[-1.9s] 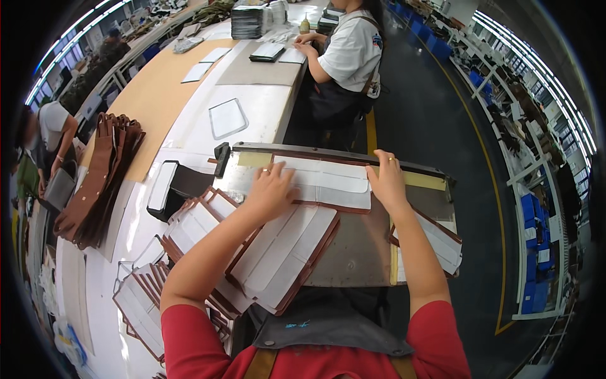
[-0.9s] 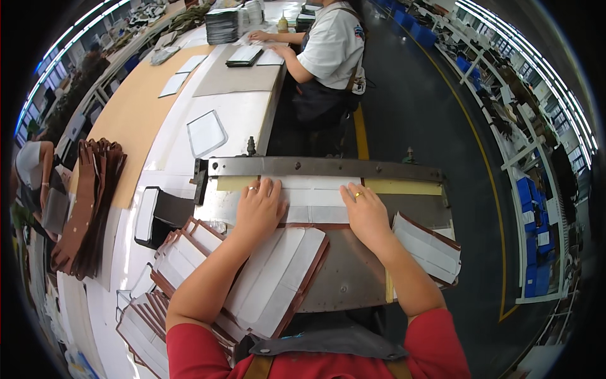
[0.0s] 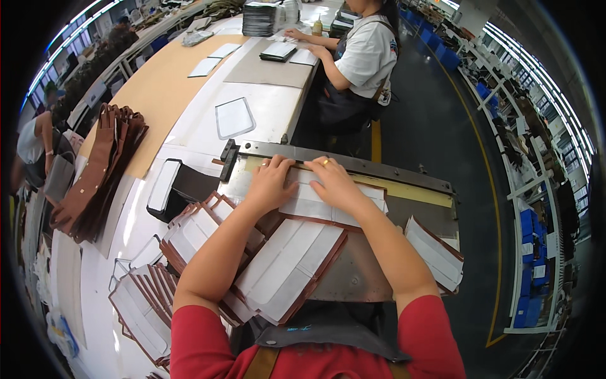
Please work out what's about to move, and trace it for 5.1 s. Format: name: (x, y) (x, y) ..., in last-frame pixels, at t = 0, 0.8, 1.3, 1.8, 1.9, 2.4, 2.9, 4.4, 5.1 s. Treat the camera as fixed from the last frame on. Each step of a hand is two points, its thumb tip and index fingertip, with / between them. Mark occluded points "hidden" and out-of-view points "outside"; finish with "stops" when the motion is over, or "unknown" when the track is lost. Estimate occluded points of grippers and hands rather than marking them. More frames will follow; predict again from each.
white-lined brown leather panel: (327, 199) (328, 204) (368, 155) (320, 201) (322, 194) (329, 190) (328, 193) (337, 198) (434, 257)
white-lined brown leather panel: (290, 267) (290, 267) (290, 267) (290, 267) (290, 267) (290, 267) (290, 267) (290, 267) (313, 247)
left hand: (293, 185)/(291, 164) (291, 175)/(296, 162) (279, 148)/(279, 136) (308, 203)/(307, 193) (310, 201)/(311, 184) (318, 195)/(320, 177) (318, 196)/(321, 179) (282, 205)/(272, 185) (316, 199)/(316, 194)
right hand: (314, 183)/(309, 169) (337, 192)/(340, 179) (385, 155)/(381, 157) (349, 202)/(346, 189) (346, 201)/(344, 186) (357, 196)/(352, 181) (360, 199)/(352, 186) (380, 206)/(385, 208) (432, 240)/(436, 234)

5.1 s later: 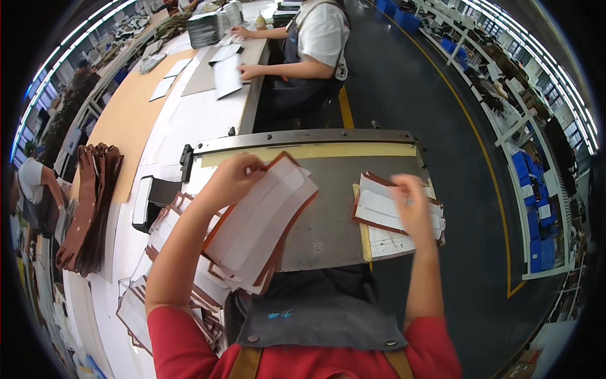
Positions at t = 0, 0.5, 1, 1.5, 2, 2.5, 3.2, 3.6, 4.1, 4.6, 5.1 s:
white-lined brown leather panel: (259, 218) (282, 189) (284, 165) (285, 168) (288, 167) (288, 171) (285, 175) (286, 178) (282, 178) (277, 182) (273, 176)
left hand: (260, 176)/(262, 171) (280, 261)/(279, 248) (269, 215)/(270, 205) (264, 173)/(259, 156) (264, 175)/(260, 156) (262, 177)/(258, 160) (258, 177)/(248, 156) (258, 178)/(253, 164) (259, 176)/(243, 151) (257, 160)/(255, 163) (250, 154)/(249, 154)
right hand: (395, 190)/(398, 183) (325, 157)/(325, 158) (332, 147)/(337, 148) (322, 170)/(322, 155) (322, 169)/(321, 152) (326, 175)/(320, 156) (270, 163)/(263, 154) (323, 163)/(314, 158) (282, 167)/(279, 156) (257, 152)/(262, 154) (284, 155)/(288, 154)

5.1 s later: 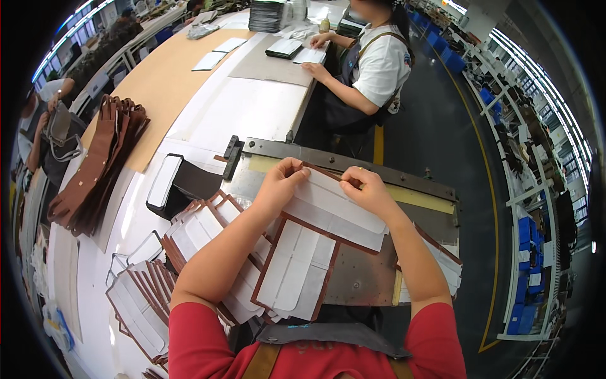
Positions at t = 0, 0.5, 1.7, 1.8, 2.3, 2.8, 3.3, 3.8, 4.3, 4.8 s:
white-lined brown leather panel: (334, 206) (326, 197) (332, 193) (332, 192) (330, 194) (326, 194) (329, 200) (331, 198) (337, 195) (430, 266)
white-lined brown leather panel: (296, 268) (296, 268) (296, 268) (296, 268) (296, 268) (296, 268) (296, 268) (296, 268) (313, 262) (313, 257)
left hand: (308, 171)/(306, 170) (301, 187)/(304, 176) (314, 197)/(316, 177) (313, 197)/(316, 177) (313, 199)/(316, 182) (301, 185)/(300, 163) (300, 189)/(293, 169) (293, 187)/(285, 169) (284, 230)/(288, 202) (282, 227)/(289, 202)
right hand: (344, 184)/(347, 184) (344, 220)/(344, 238) (356, 207)/(353, 189) (356, 207)/(354, 189) (357, 208)/(354, 191) (316, 180)/(311, 169) (363, 195)/(361, 192) (377, 206)/(382, 209) (377, 205)/(383, 193) (467, 281)/(474, 275)

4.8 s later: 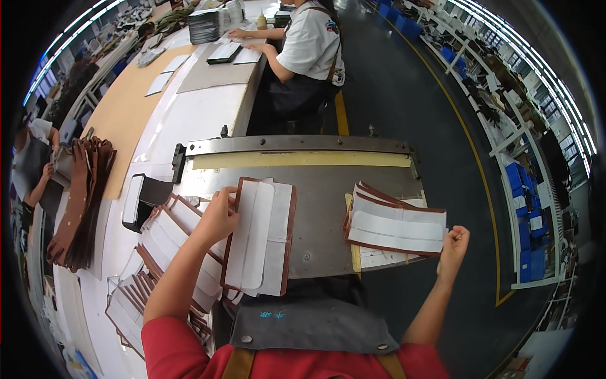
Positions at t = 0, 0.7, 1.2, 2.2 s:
white-lined brown leather panel: (259, 236) (251, 183) (265, 177) (273, 171)
left hand: (233, 215)/(236, 191) (258, 147)/(265, 140) (248, 190)/(245, 169) (250, 180)/(253, 162)
right hand: (447, 235)/(453, 227) (410, 191)/(410, 188) (301, 176)/(301, 158) (307, 181)/(304, 163)

